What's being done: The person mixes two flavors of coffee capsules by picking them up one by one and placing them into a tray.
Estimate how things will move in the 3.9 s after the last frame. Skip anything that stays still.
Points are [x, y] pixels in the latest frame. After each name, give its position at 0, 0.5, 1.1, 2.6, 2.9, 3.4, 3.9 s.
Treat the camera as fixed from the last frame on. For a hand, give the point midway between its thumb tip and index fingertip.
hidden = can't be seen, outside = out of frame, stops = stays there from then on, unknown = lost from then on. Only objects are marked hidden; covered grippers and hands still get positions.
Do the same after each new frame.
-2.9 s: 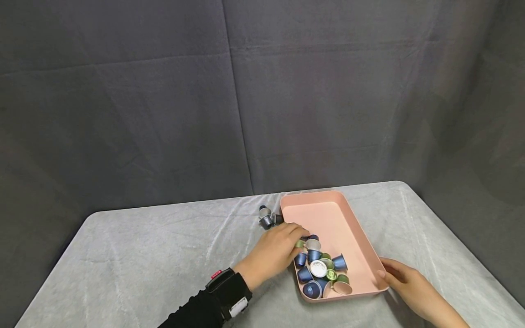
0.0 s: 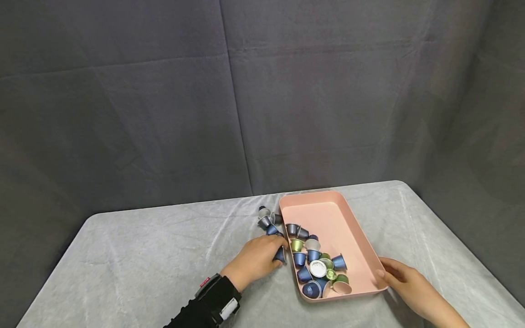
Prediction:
dark blue coffee capsule with silver lid: [280, 254] [278, 250] [278, 236] [305, 244] stops
left hand: [285, 250] [283, 246] [283, 231] [306, 238] [307, 239] [307, 239] [304, 236]

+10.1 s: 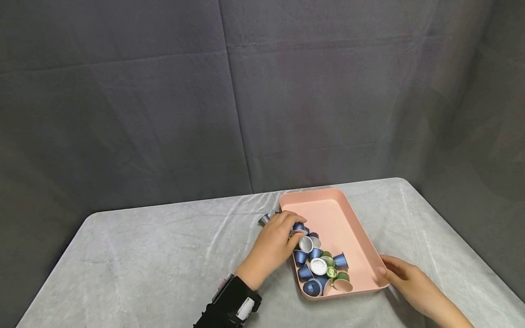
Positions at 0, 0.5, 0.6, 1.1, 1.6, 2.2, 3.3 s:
blue coffee capsule: [299, 228] [310, 240] [311, 243] [331, 268] [337, 277] [344, 278] [344, 278]
left hand: [303, 223] [313, 234] [316, 238] [335, 262] [340, 273] [337, 270] [313, 240]

